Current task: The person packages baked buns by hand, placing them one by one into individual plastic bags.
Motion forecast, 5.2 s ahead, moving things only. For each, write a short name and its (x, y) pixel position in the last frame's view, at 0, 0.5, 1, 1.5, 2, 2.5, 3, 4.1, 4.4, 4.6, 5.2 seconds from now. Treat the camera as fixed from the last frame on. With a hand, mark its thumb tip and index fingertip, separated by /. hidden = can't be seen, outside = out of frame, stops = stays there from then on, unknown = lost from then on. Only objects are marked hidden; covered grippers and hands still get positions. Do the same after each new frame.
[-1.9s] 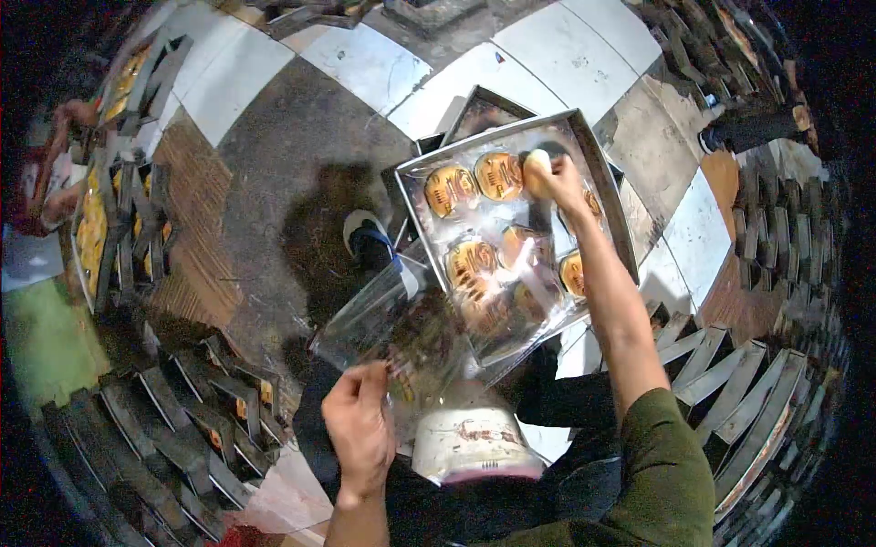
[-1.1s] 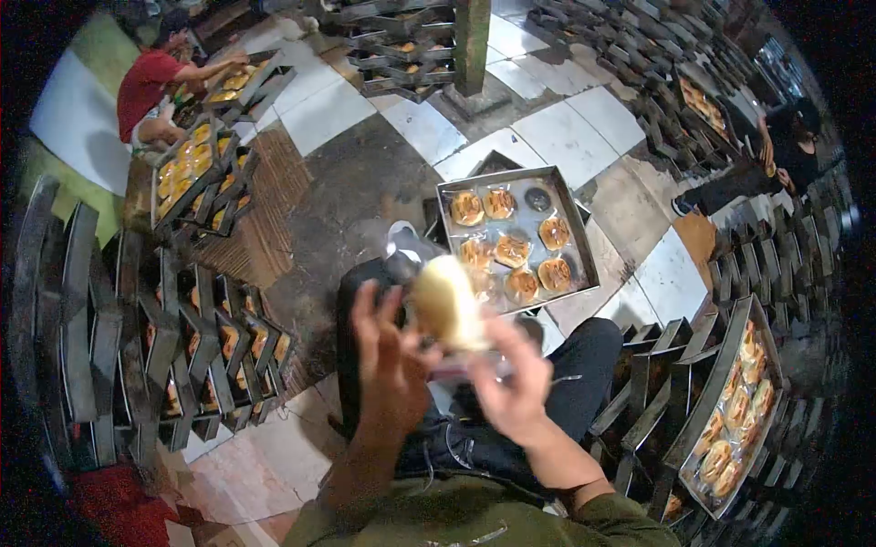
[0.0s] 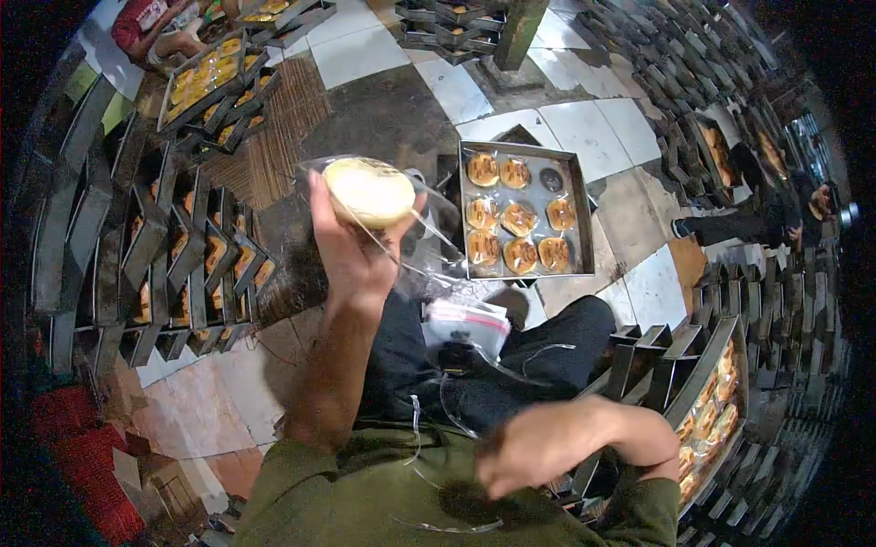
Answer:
metal tray of bagged buns: (523, 211) (523, 211) (523, 211) (523, 211) (517, 211) (519, 217) (574, 185) (734, 446) (711, 447) (719, 436) (719, 436)
round baked bun: (368, 191) (404, 344) (405, 344) (383, 309) (781, 465) (781, 465) (781, 465) (781, 465) (781, 465) (781, 465) hidden
clear printed plastic bag: (376, 208) (402, 327) (404, 331) (386, 309) (781, 465) (781, 465) (781, 465) (781, 465) (781, 465) (781, 465) hidden
left hand: (323, 177)/(386, 164) (339, 298)/(339, 295) (381, 278)/(375, 286) (343, 308)/(347, 320) (304, 288)/(295, 279) (355, 285)/(333, 268) (622, 211)/(615, 166) (739, 347)/(743, 347) (735, 356)/(721, 346) (683, 302)/(668, 307) (276, 339)/(277, 338)
right hand: (497, 452)/(498, 430) (404, 307)/(406, 295) (407, 284)/(412, 288) (431, 314)/(434, 298) (565, 206)/(572, 214) (498, 266)/(492, 274) (574, 290)/(571, 290) (690, 540)/(704, 527) (667, 535)/(672, 534) outside (445, 348)/(448, 335)

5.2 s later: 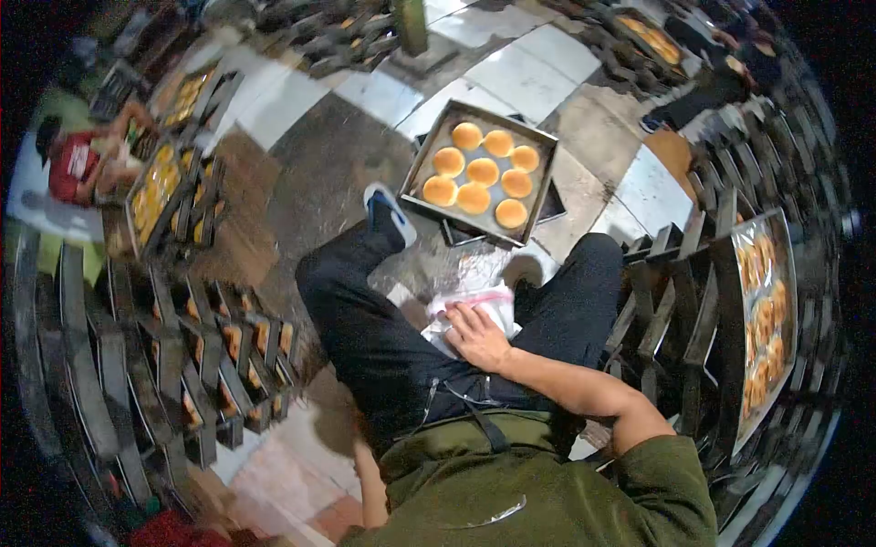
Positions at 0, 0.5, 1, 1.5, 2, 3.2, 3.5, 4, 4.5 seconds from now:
round baked bun: (439, 191) (439, 191) (439, 191) (433, 192) (457, 135) (357, 245) (370, 246) (358, 245) (353, 248)
clear printed plastic bag: hidden (466, 302) (409, 203) (371, 179) (427, 187) (390, 253) (394, 250) (383, 251) (378, 252)
left hand: (313, 391)/(315, 390) (460, 300)/(450, 273) (384, 198)/(383, 203) (350, 180)/(352, 184) (380, 184)/(382, 186) (290, 243)/(325, 205) (287, 241)/(342, 204) (278, 251)/(327, 208) (269, 255)/(327, 218)
right hand: (458, 339)/(456, 326) (463, 275)/(464, 271) (447, 124)/(457, 134) (430, 185)/(443, 190) (468, 113)/(461, 122) (428, 306)/(427, 288) (439, 327)/(451, 315) (436, 304)/(435, 290) (430, 290)/(425, 280)

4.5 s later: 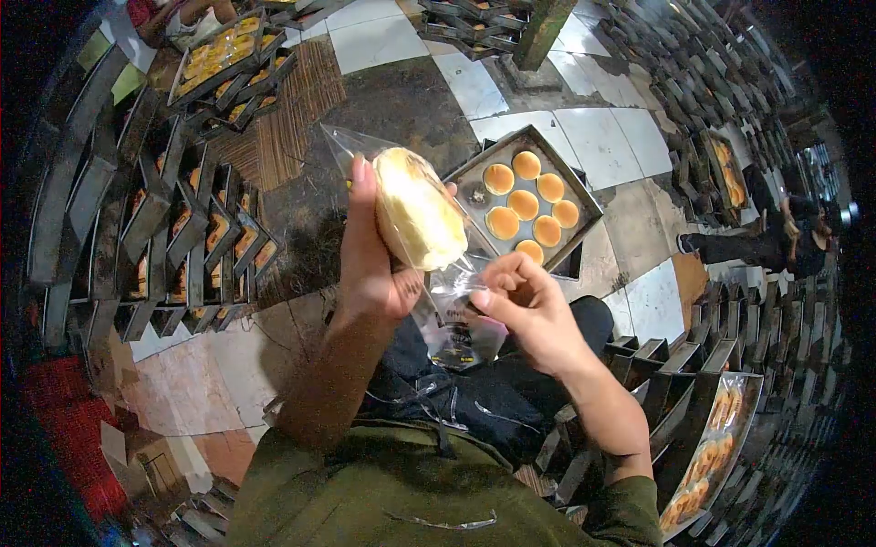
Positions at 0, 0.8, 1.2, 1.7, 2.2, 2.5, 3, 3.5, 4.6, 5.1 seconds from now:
round baked bun: (418, 209) (403, 214) (405, 330) (405, 341) (396, 279) (379, 332) (473, 194) stops
clear printed plastic bag: (422, 226) (405, 220) (409, 315) (409, 333) (397, 280) (379, 334) (473, 194) stops
round baked bun: (502, 223) (502, 223) (502, 223) (502, 223) (502, 223) (502, 223) (502, 223) (502, 223) (497, 228) (568, 207)
clear printed plastic bag: hidden hidden hidden hidden hidden hidden hidden (455, 329) (457, 165) (491, 212)
left hand: (341, 165)/(418, 165) (342, 197)/(410, 193) (351, 299)/(348, 294) (368, 285)/(364, 284) (337, 264)/(333, 272) (330, 305)/(340, 313) (292, 295)/(297, 276) (445, 278)/(441, 265) (439, 156)/(436, 160) (469, 182)/(469, 184)
right hand: (481, 292)/(478, 279) (487, 356)/(504, 287) (417, 285)/(422, 284) (436, 285)/(433, 284) (449, 268)/(448, 292) (398, 338)/(409, 289) (465, 306)/(467, 291) (466, 315)/(474, 302) (503, 212)/(513, 225) (591, 196)/(572, 187)

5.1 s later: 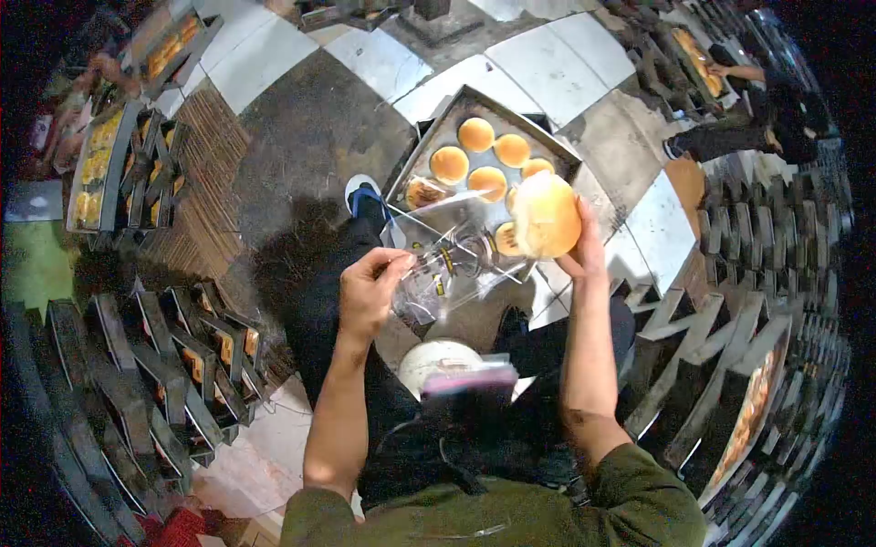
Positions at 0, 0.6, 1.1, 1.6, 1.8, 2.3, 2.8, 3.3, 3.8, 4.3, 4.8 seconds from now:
round baked bun: (546, 215) (467, 370) (383, 307) (415, 292) (359, 272) (420, 376) (438, 409) (389, 356) (470, 227) stops
clear printed plastic bag: (452, 257) (435, 291) (388, 279) (422, 267) (366, 253) (417, 350) (438, 395) (389, 352) (470, 227) stops
clear printed plastic bag: hidden hidden hidden hidden hidden hidden hidden hidden hidden (467, 399) (465, 367)
left hand: (407, 259)/(409, 257) (475, 460)/(452, 390) (308, 429)/(369, 384) (346, 530)/(382, 435) (290, 469)/(345, 394) (347, 506)/(345, 488) (382, 508)/(371, 507) (340, 445)/(351, 459) (271, 474)/(275, 458) (374, 435)/(381, 423) (447, 402)/(446, 388)
right hand: (575, 201)/(545, 189) (478, 537)/(499, 472) (448, 527)/(454, 491) (475, 500)/(489, 498) outside/(511, 533) (420, 405)/(403, 408) (427, 502)/(438, 501) (425, 439)/(433, 429) (506, 339)/(519, 302) (457, 430)/(445, 415) (532, 330)/(520, 328)

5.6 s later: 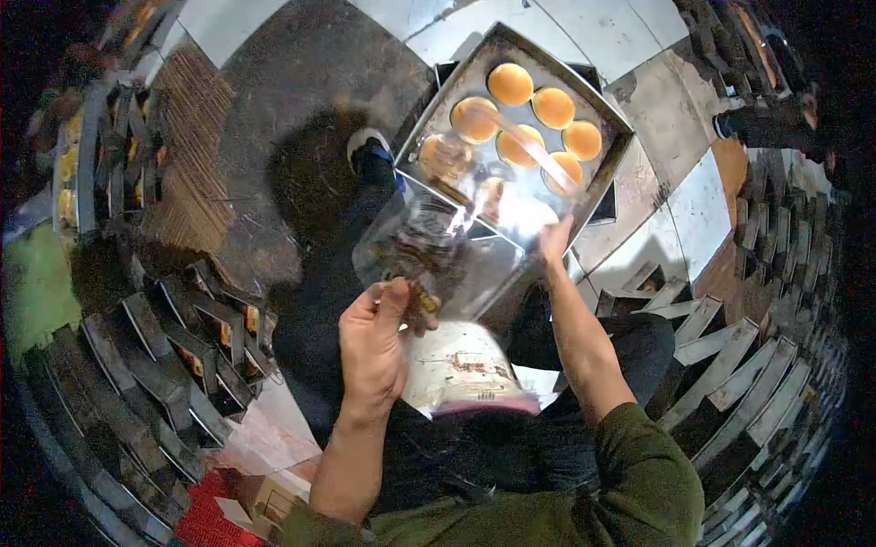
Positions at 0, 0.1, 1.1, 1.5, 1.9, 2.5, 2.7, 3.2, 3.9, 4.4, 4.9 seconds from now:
round baked bun: (537, 222) (547, 223) (401, 452) (406, 468) (477, 430) (419, 462) (375, 419) (392, 428) (541, 221) stops
clear printed plastic bag: (452, 239) (474, 245) (401, 342) (418, 359) (485, 358) (422, 419) (376, 383) (381, 416) (541, 221) stops
clear printed plastic bag: hidden hidden hidden hidden hidden hidden hidden hidden (489, 426) (481, 445) (492, 328)
left hand: (397, 283)/(415, 289) (418, 296)/(432, 299) outside/(404, 515) outside outside (351, 530)/(348, 523) (310, 524)/(316, 525) outside/(335, 546) (385, 534)/(381, 513) (477, 441)/(467, 404) (450, 356)/(442, 353)
right hand: (539, 210)/(563, 211) (564, 210)/(560, 208) outside outside outside/(479, 529) (401, 531)/(406, 521) (397, 522)/(407, 508) (413, 526)/(398, 524) (463, 455)/(457, 445) (490, 448)/(481, 437) (577, 260)/(586, 271)

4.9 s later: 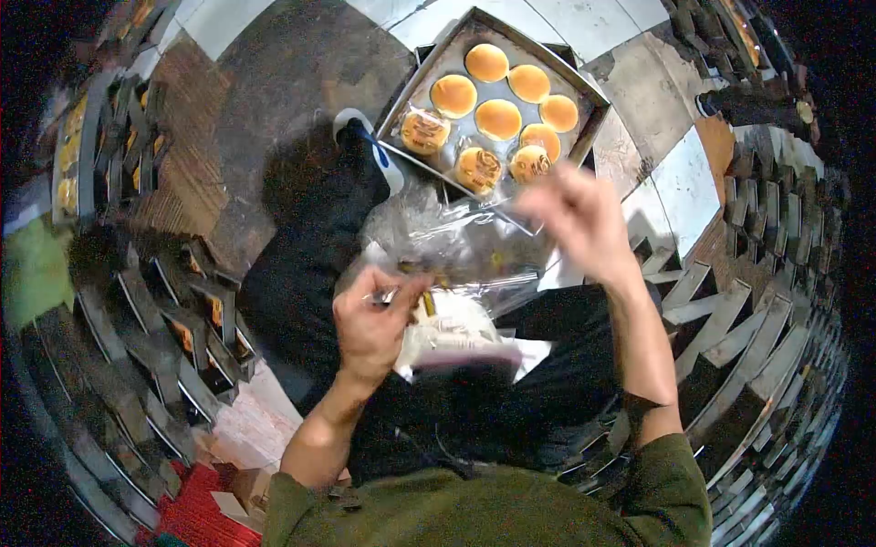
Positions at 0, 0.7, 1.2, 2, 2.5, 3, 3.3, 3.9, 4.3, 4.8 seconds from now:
round baked bun: (541, 141) (533, 143) (542, 242) (400, 479) (376, 478) (341, 465) (346, 489) (294, 450) (319, 478) (397, 533)
clear printed plastic bag: (458, 246) (432, 184) (465, 258) (408, 494) (388, 489) (367, 503) (370, 514) (320, 459) (352, 513) (399, 542)
left hand: (420, 280)/(413, 281) (378, 212)/(391, 227) (431, 269)/(429, 256) (336, 492)/(427, 436) (284, 493)/(323, 428) (244, 477)/(284, 425) (254, 500)/(304, 461) (229, 468)/(256, 420) (251, 503)/(272, 438) (324, 533)/(426, 516)
right hand: (533, 174)/(546, 189) (529, 130)/(555, 137) (584, 237)/(563, 200) (445, 529)/(438, 530) (451, 504)/(459, 498) (471, 531)/(467, 519) (456, 526)/(469, 524) outside (447, 536)/(453, 530) outside/(493, 546)

